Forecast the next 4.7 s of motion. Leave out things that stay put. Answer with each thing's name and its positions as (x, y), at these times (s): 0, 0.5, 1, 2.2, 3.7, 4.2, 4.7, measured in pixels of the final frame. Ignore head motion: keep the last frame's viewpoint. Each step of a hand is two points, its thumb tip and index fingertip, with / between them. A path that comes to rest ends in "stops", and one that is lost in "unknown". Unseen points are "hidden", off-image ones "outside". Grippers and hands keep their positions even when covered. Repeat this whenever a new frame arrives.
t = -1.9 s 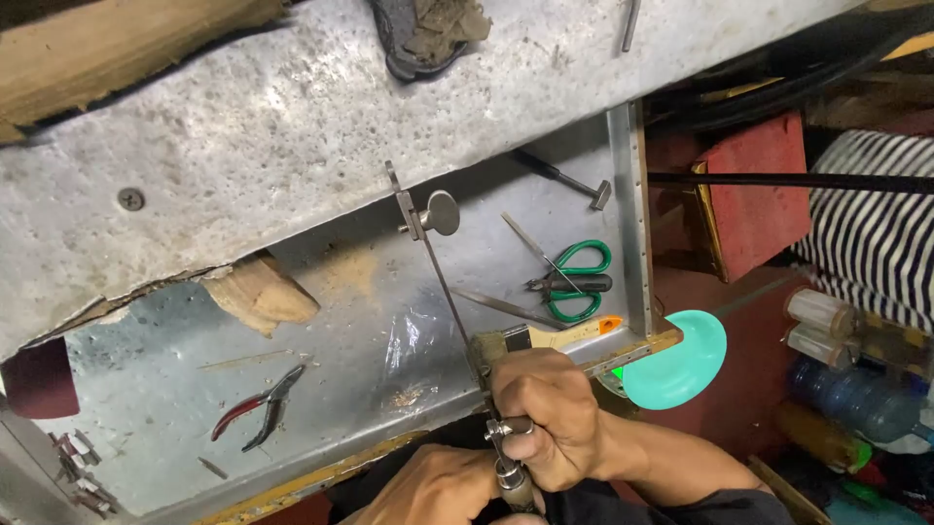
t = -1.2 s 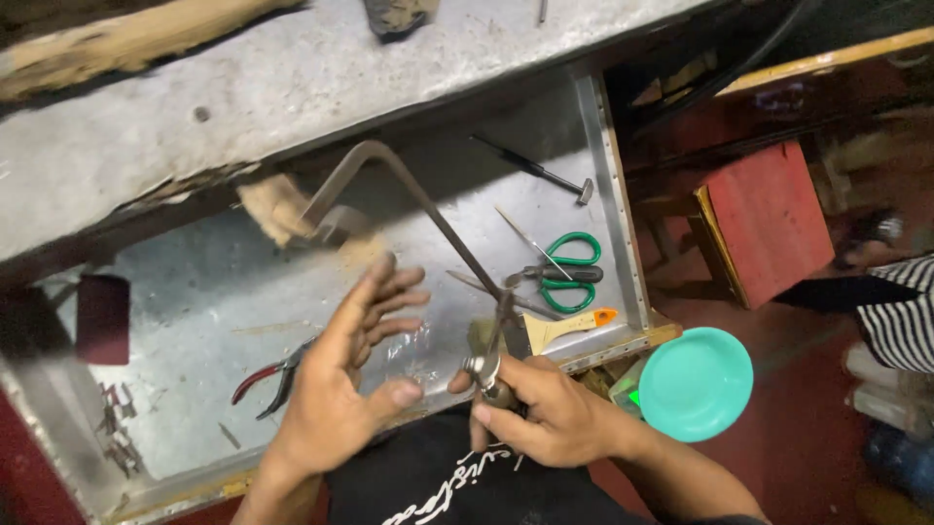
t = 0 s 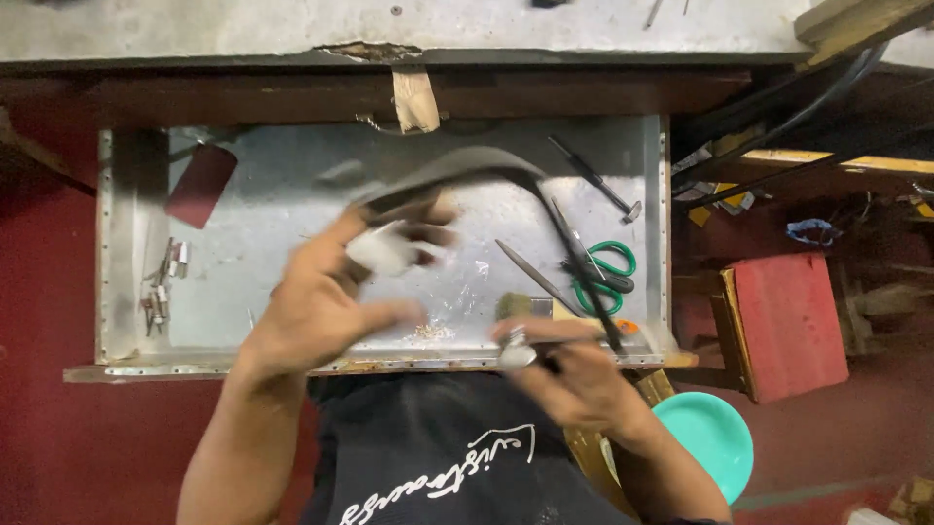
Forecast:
jeweler's saw: (511, 219) (552, 192) (596, 187) (656, 198) (676, 212) (668, 212) (620, 169)
red and black handled pliers: hidden (316, 295) (299, 307) (266, 273) stops
small curved metal piece: hidden hidden hidden hidden (534, 238) (528, 238) (548, 199)
left hand: (433, 310)/(439, 206) (320, 298)/(310, 276) (305, 297)/(289, 286) (387, 275)/(383, 282) unknown
right hand: (508, 364)/(497, 338) (520, 244)/(521, 257) (522, 237)/(526, 262) (538, 247)/(562, 260) (538, 232)/(544, 234) (533, 232)/(539, 232) (558, 204)/(554, 189)

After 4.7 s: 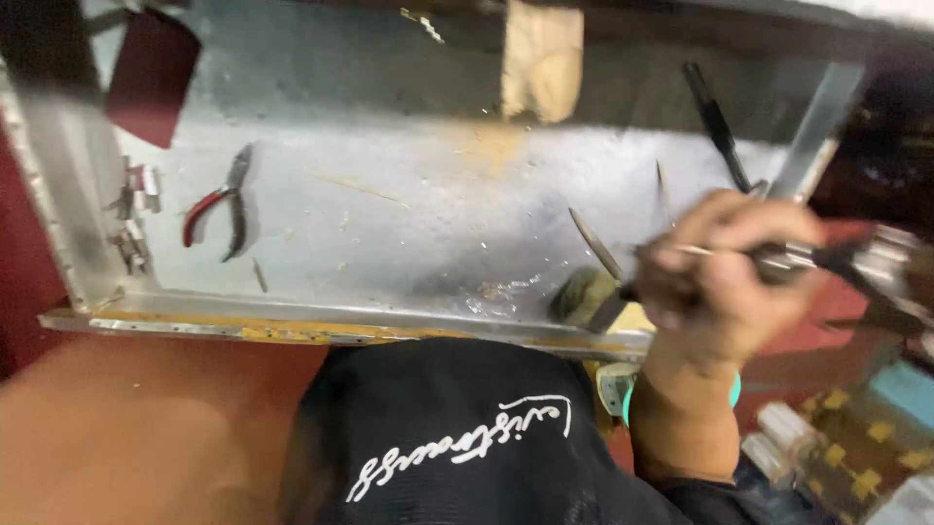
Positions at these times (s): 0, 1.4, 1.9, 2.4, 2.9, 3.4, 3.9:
jeweler's saw: (861, 270) (842, 279) (845, 284) (840, 286) (843, 288) (848, 295) (839, 302)
left hand: (348, 407)/(366, 317) (290, 218)/(282, 212) (283, 208)/(275, 197) (339, 216)/(311, 207) (352, 215)/(340, 205) (327, 246)/(338, 227) (351, 237)/(329, 230)

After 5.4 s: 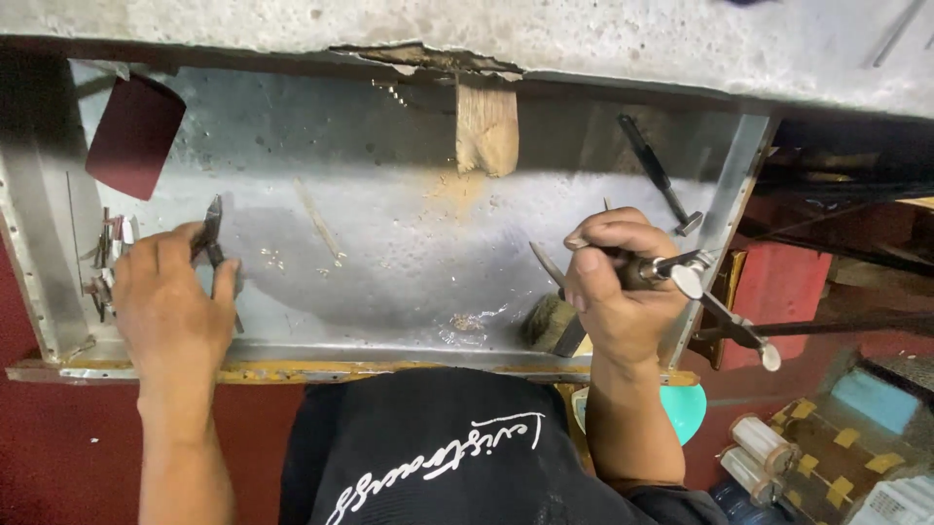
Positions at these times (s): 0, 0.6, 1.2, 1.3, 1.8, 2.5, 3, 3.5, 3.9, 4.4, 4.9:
jeweler's saw: (752, 314) (786, 286) (832, 283) (843, 282) (716, 254) (927, 191) (897, 329) (825, 339) (927, 249) (932, 257) outside
red and black handled pliers: (207, 245) (233, 242) (418, 166) (417, 159) (440, 275) (445, 286) (460, 265) (448, 263) (469, 281) (478, 279) (424, 266)
small curved metal piece: (578, 244) hidden hidden hidden (498, 304) (535, 244) (517, 257) (491, 271) (528, 260) (519, 256) (461, 234)
left hand: (234, 263)/(193, 227) (264, 238)/(268, 250) (426, 170)/(419, 179) (435, 180)/(424, 180) (504, 314)/(504, 313) (474, 310)/(476, 251) (494, 266)/(493, 270) (488, 278)/(479, 291) (449, 324)/(484, 237) (453, 315)/(495, 243) (417, 297)/(437, 228)
right hand: (587, 251)/(596, 237) (599, 239)/(592, 237) (596, 238)/(593, 231) (596, 238)/(591, 230) (506, 317)/(496, 293) (556, 242)/(537, 245) (535, 265)/(518, 253) (495, 286)/(497, 266) (529, 274)/(540, 257) (522, 270)/(534, 253) (797, 42)/outside

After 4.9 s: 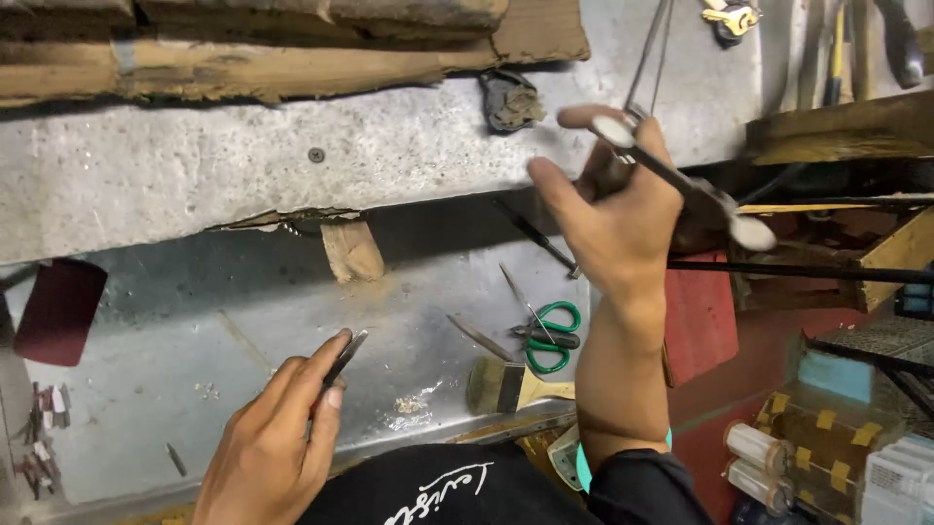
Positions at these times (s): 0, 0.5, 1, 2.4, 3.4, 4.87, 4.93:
jeweler's saw: (664, 163) (607, 122) (651, 153) (407, 291) (386, 293) (395, 294) (397, 300)
red and black handled pliers: (336, 367) (327, 380) (325, 375) (341, 319) hidden hidden hidden
small curved metal piece: (363, 332) (360, 338) (358, 333) (356, 283) (361, 274) hidden hidden
black holder with brown wax lump: (511, 102) (536, 156) stops
left hand: (335, 396)/(343, 333) (335, 399)/(339, 336) (336, 390)/(343, 335) (339, 360)/(337, 286) (332, 359)/(343, 279) stops
right hand: (538, 161)/(571, 130) (503, 170)/(568, 137) (578, 248)/(552, 248) (396, 325)/(400, 328) (383, 312)/(394, 314) (393, 303)/(399, 311) (390, 313)/(390, 305)

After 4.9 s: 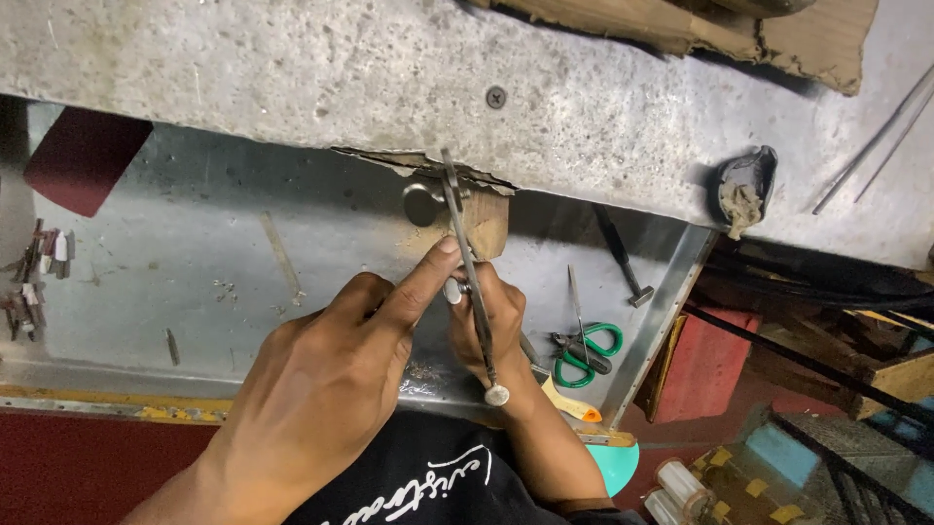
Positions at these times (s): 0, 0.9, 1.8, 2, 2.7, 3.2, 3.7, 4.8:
jeweler's saw: (470, 277) (488, 280) (482, 280) (488, 265) (480, 270) (478, 270) (486, 270) (492, 232)
right hand: (462, 292)/(455, 276) (465, 289)/(458, 287) (471, 286)/(455, 281) (469, 270)/(463, 280) (457, 285)/(450, 280) (454, 291)/(454, 280) (462, 289)/(459, 276) (469, 261)/(473, 291)

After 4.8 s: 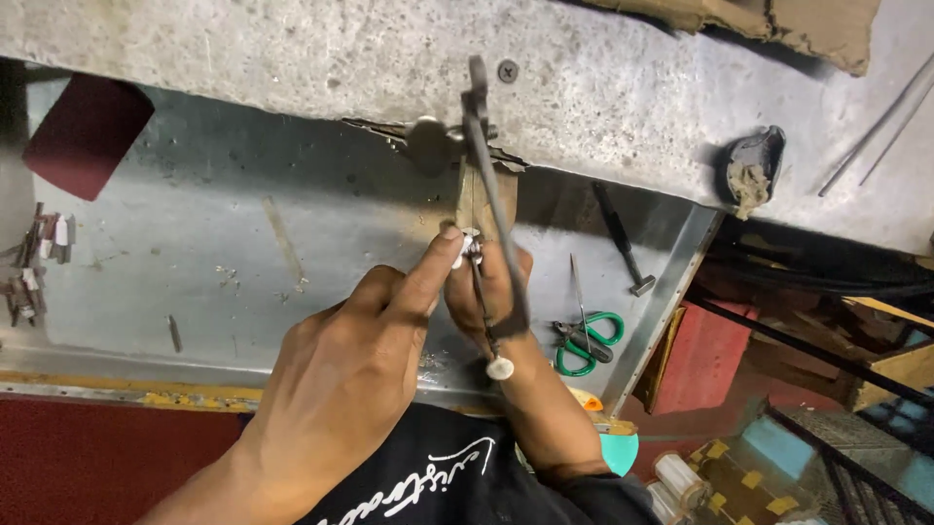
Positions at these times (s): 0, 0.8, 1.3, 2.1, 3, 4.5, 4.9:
jeweler's saw: (496, 219) (478, 252) (459, 229) (477, 252) (472, 220) (476, 272) (474, 264)
right hand: (473, 248)/(477, 279) (466, 261)/(465, 277) (467, 254)/(473, 272) (467, 261)/(463, 274) (470, 253)/(475, 277) (472, 283)/(457, 273) (472, 263)/(459, 266)

